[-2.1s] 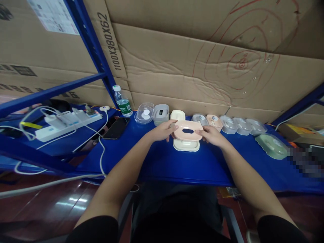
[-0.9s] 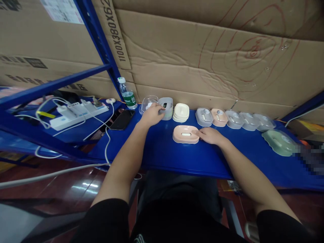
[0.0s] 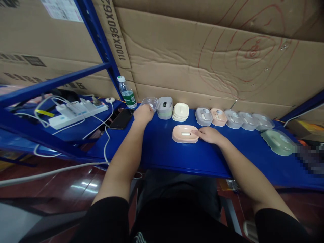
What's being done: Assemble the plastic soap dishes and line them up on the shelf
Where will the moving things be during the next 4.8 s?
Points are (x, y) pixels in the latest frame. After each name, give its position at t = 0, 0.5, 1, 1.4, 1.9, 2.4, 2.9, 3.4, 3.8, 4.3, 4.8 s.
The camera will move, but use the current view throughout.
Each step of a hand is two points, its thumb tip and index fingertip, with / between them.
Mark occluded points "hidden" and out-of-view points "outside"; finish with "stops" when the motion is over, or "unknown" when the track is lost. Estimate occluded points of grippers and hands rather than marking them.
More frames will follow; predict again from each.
pink soap dish body: (185, 134) (185, 134) (185, 134) (185, 134) (186, 134) (187, 133) (192, 133) (227, 135) (231, 137) (251, 137) (263, 141)
clear soap dish lid: (149, 104) (149, 96) (181, 109) (186, 127) (186, 131) (187, 130) (192, 131) (228, 134) (232, 135) (252, 136) (263, 139)
left hand: (154, 112)/(152, 112) (148, 100)/(145, 94) (173, 105)/(173, 101) (181, 116)/(182, 120) (182, 123)/(176, 129) (183, 123)/(177, 129) (186, 121)/(181, 132) (172, 109)/(172, 109) (170, 111)/(167, 108) stops
right hand: (192, 130)/(200, 139) (192, 130)/(200, 139) (194, 126)/(202, 109) (193, 135)/(192, 119) (193, 141)/(192, 128) (191, 143)/(188, 125) (188, 139)/(188, 121) (191, 137)/(196, 138) (196, 123)/(196, 125) (236, 111)/(235, 115) (247, 109)/(246, 115)

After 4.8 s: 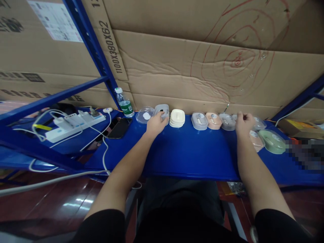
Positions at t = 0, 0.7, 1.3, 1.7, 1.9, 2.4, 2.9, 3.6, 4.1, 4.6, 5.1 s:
pink soap dish body: (256, 141) (250, 139) stops
cream soap dish tray: (177, 116) (178, 117) (180, 141) (178, 140) (178, 140) (178, 140) (178, 140) hidden hidden hidden hidden
grey soap dish body: (161, 111) (161, 111) (161, 111) (160, 112) (160, 110) (180, 116) (180, 125) (179, 139) stops
clear soap dish lid: (145, 115) (145, 115) (145, 115) (145, 115) (145, 115) (145, 115) (145, 115) (145, 115) (146, 113) (152, 103) (180, 131)
left hand: (167, 118)/(164, 114) (175, 127)/(175, 124) (179, 136)/(171, 138) (164, 119)/(160, 115) (162, 122)/(159, 118) (170, 118)/(167, 118) (171, 121)/(174, 121) (175, 138)/(173, 139) (154, 120)/(151, 118) (150, 110)/(146, 108) (176, 119)/(176, 124)
right hand: (239, 112)/(238, 117) (201, 125)/(201, 127) (194, 133)/(194, 131) (195, 132)/(195, 130) (195, 132)/(195, 131) (196, 130)/(196, 119) (194, 131)/(193, 119) (190, 148)/(184, 134) (190, 143)/(186, 132) (190, 142)/(186, 133) (190, 139)/(189, 119)

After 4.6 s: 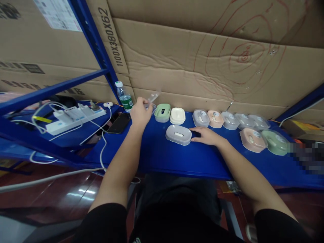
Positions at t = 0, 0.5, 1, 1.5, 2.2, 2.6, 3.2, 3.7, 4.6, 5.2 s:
grey soap dish body: (179, 134) (179, 134) (179, 135) (181, 138) (180, 133) (182, 132) (188, 132) (201, 137) (229, 138) (240, 138)
clear soap dish lid: (152, 99) (180, 128) (179, 133) (181, 135) (181, 130) (183, 129) (188, 130) (201, 135) (229, 136) (241, 136)
left hand: (150, 105)/(147, 103) (176, 116)/(177, 121) (177, 125)/(172, 128) (180, 123)/(175, 129) (179, 124)/(174, 123) (180, 128)/(176, 123) (177, 123)/(176, 119) (183, 135)/(183, 124) (180, 133)/(180, 125) (178, 130)/(179, 120)
right hand: (191, 140)/(187, 130) (190, 137)/(190, 117) (187, 141)/(186, 128) (188, 147)/(184, 128) (188, 140)/(183, 125) (189, 139)/(185, 124) (191, 133)/(192, 127) (189, 133)/(189, 126) (208, 115)/(208, 114) (222, 113)/(221, 114)

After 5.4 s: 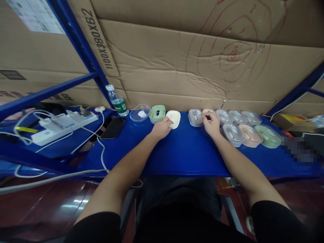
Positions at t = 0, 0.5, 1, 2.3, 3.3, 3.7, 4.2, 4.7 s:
cream soap dish tray: (173, 119) (181, 135) (177, 143) (178, 148) hidden hidden hidden hidden
green soap dish body: (157, 113) (157, 113) (158, 112) (181, 140) stops
clear soap dish lid: (140, 113) (140, 113) (140, 113) (140, 113) (142, 112) (143, 113) (175, 119) (180, 134)
left hand: (171, 128)/(173, 124) (168, 126)/(173, 117) (160, 122)/(159, 118) (176, 140)/(175, 139) (145, 120)/(144, 118) (145, 115)/(141, 114) (167, 112)/(166, 115) (177, 127)/(175, 125)
right hand: (203, 116)/(202, 117) (199, 118)/(199, 115) (181, 146)/(173, 139) (185, 133)/(196, 139) (181, 144)/(177, 126) (182, 143)/(177, 127) (185, 136)/(192, 108) (184, 145)/(183, 125)

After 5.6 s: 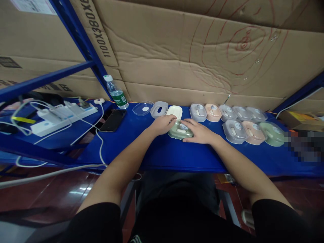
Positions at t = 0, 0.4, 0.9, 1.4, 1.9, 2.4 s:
left hand: (175, 120)/(177, 120) (175, 119)/(176, 118) (176, 124)/(179, 121) (177, 129)/(179, 123) (175, 132)/(177, 124) (178, 129)/(179, 125)

